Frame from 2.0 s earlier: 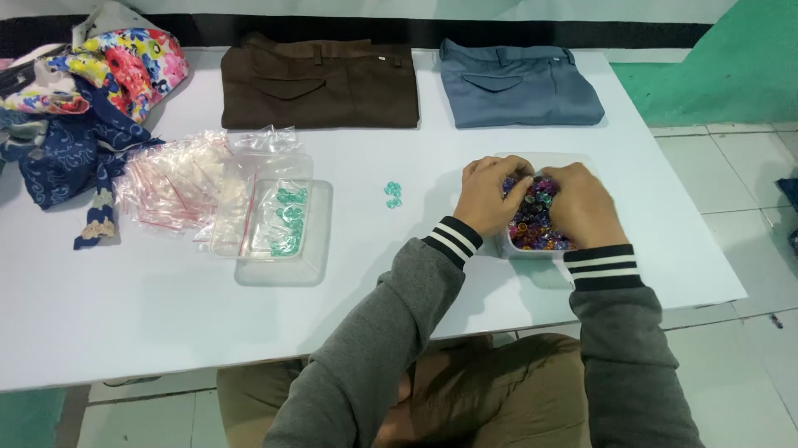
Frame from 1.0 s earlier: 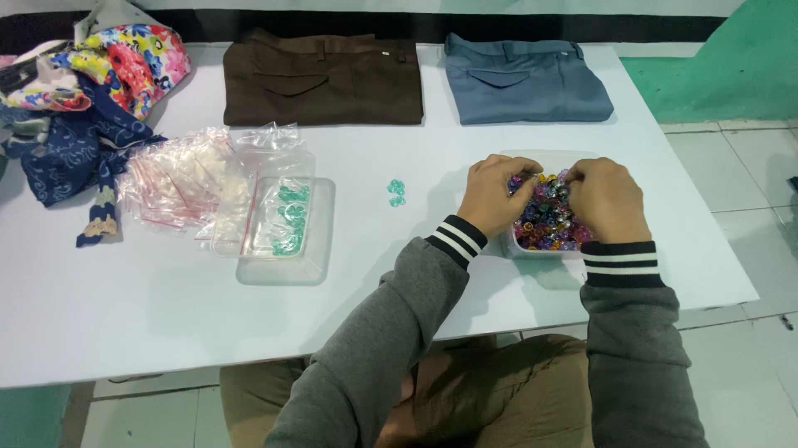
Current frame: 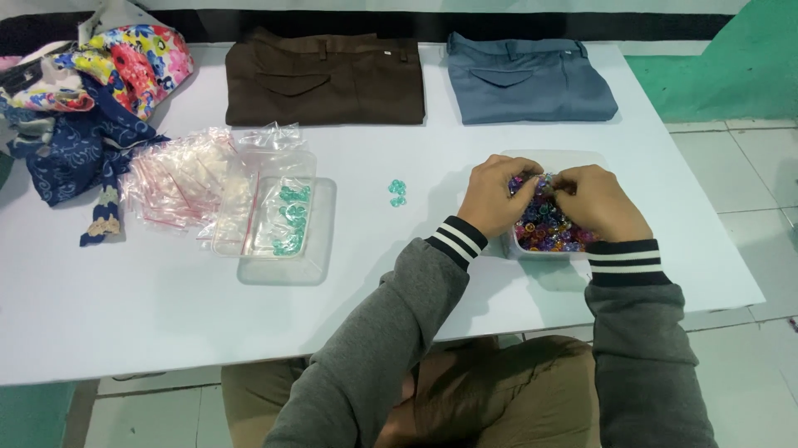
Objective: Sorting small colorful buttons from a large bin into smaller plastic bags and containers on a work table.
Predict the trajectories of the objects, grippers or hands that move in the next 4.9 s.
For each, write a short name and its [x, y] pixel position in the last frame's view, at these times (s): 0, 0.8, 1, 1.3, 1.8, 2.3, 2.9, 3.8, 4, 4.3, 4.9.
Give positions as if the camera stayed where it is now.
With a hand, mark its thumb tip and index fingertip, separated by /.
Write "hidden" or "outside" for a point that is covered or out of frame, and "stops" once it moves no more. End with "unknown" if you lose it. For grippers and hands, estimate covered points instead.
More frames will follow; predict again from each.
left hand: [536, 178]/[541, 172] [536, 180]/[543, 170] [535, 180]/[545, 170] [537, 181]/[543, 169] [527, 176]/[532, 163] [446, 211]/[450, 205] [390, 225]/[392, 217] [379, 223]/[385, 206] [382, 226]/[389, 209] [385, 223]/[385, 200] [383, 222]/[388, 200]
right hand: [560, 194]/[555, 187] [565, 191]/[565, 178] [568, 188]/[559, 177] [555, 191]/[547, 181] [562, 188]/[557, 181] [567, 197]/[561, 185] [414, 222]/[410, 214] [419, 216]/[410, 205] [419, 215]/[406, 204] [421, 215]/[408, 201] [420, 213]/[407, 191]

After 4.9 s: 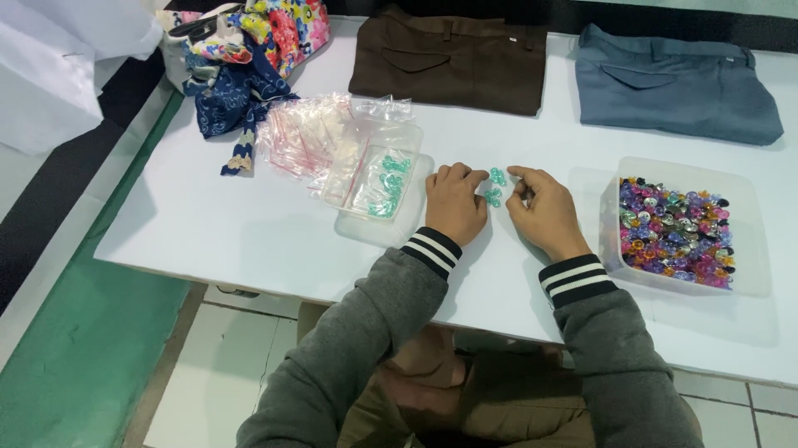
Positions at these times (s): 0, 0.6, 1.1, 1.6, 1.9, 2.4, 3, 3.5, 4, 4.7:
small clear zip bag: hidden hidden hidden [308, 215] [313, 211] [300, 271] [478, 176] [477, 119] [485, 125] [479, 102]
left hand: [476, 199]/[485, 180] [459, 232]/[464, 189] [385, 314]/[378, 279] [301, 198]/[294, 192] [298, 194]/[299, 196] [279, 251]/[289, 263] [478, 187]/[476, 187] [489, 118]/[482, 131] [491, 121]/[488, 135] [488, 124]/[487, 125]
right hand: [518, 197]/[508, 173] [512, 232]/[515, 203] [406, 301]/[400, 282] [299, 260]/[294, 234] [302, 255]/[300, 233] [314, 270]/[305, 262] [474, 205]/[483, 174] [483, 135]/[484, 124] [497, 134]/[482, 132] [484, 142]/[482, 124]

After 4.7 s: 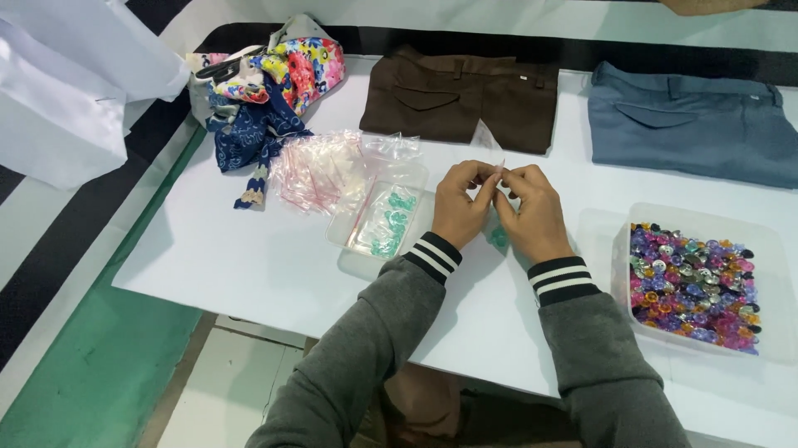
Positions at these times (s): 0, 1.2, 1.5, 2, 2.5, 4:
small clear zip bag: [490, 152] [496, 173] [492, 170] [491, 186] [501, 193] [480, 182]
left hand: [499, 175]/[498, 175] [505, 181]/[495, 192] [499, 186]/[488, 194] [486, 186]/[484, 182] [517, 211]/[512, 160] [499, 188]/[481, 162]
right hand: [496, 190]/[493, 173] [515, 185]/[515, 189] [501, 188]/[501, 171] [501, 180]/[496, 181] [510, 179]/[508, 179] [509, 217]/[505, 206]

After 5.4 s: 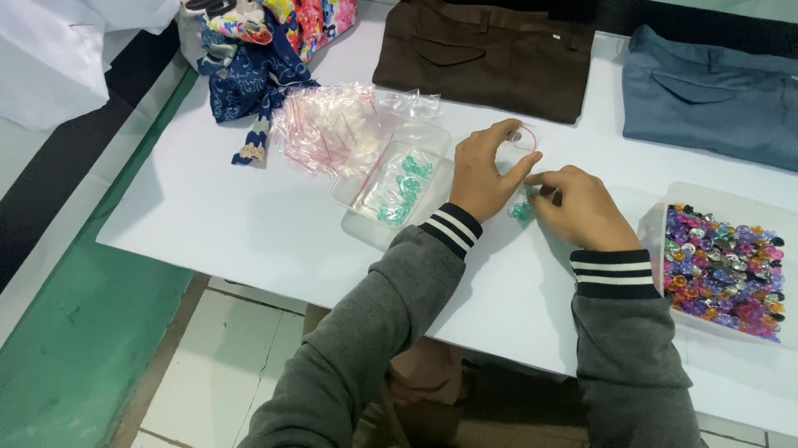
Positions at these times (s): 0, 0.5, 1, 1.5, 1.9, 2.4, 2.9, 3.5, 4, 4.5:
small clear zip bag: [514, 151] [516, 152] [528, 162] [518, 149] [515, 147] [525, 155] [521, 153] [508, 140] [512, 142] [515, 144]
bunch of teal buttons: [521, 208] [521, 208] [521, 208] [521, 208] [518, 217] [577, 140] [510, 167] [499, 156] stops
left hand: [538, 157]/[518, 125] [539, 159]/[521, 128] [553, 172]/[541, 137] [542, 154]/[524, 122] [540, 151]/[519, 121] [547, 163]/[530, 128] [548, 158]/[529, 130] [534, 140]/[511, 117] [538, 145]/[513, 120] [540, 152]/[518, 124]
right hand: [539, 199]/[531, 185] [547, 192]/[542, 183] [550, 150]/[558, 132] [538, 203]/[526, 193] [526, 209]/[516, 202] [582, 143]/[576, 132] [577, 138]/[577, 128] [519, 194]/[526, 182] [523, 212]/[518, 201] [531, 211]/[526, 200]

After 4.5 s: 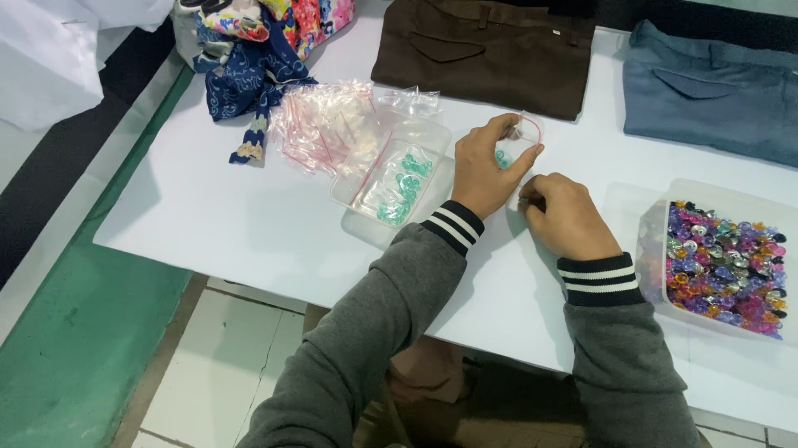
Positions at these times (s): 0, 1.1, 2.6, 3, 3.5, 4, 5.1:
small clear zip bag: [515, 142] [536, 175] [536, 188] [554, 204] [558, 220] [543, 217] [410, 178]
bunch of teal buttons: [501, 159] [533, 207] [548, 193] [542, 199] [534, 208] [526, 216] [407, 193]
left hand: [541, 149]/[518, 121] [547, 174]/[552, 138] [515, 168]/[510, 175] [535, 208]/[538, 199] [537, 219]/[547, 201] [522, 231]/[532, 237] [389, 142]/[389, 142]
right hand: [531, 209]/[526, 198] [560, 157]/[553, 158] [538, 196]/[550, 185] [541, 212]/[541, 195] [541, 215]/[546, 220] [563, 214]/[567, 228] [417, 158]/[420, 164]

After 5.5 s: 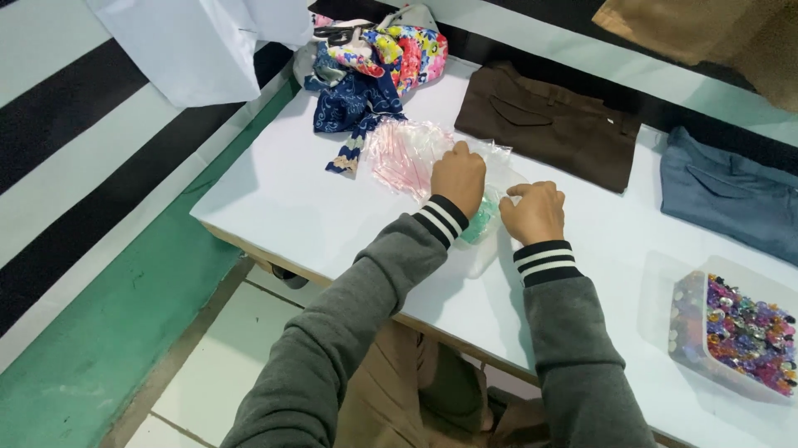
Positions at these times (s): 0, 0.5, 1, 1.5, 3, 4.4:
left hand: [465, 170]/[467, 172] [458, 179]/[461, 175] [576, 326]/[575, 298] [639, 423]/[638, 376] [727, 342]/[730, 338] [746, 325]/[752, 321]
right hand: [510, 204]/[512, 198] [532, 187]/[537, 177] [582, 333]/[590, 303] [629, 416]/[638, 375] outside outside/[797, 328]

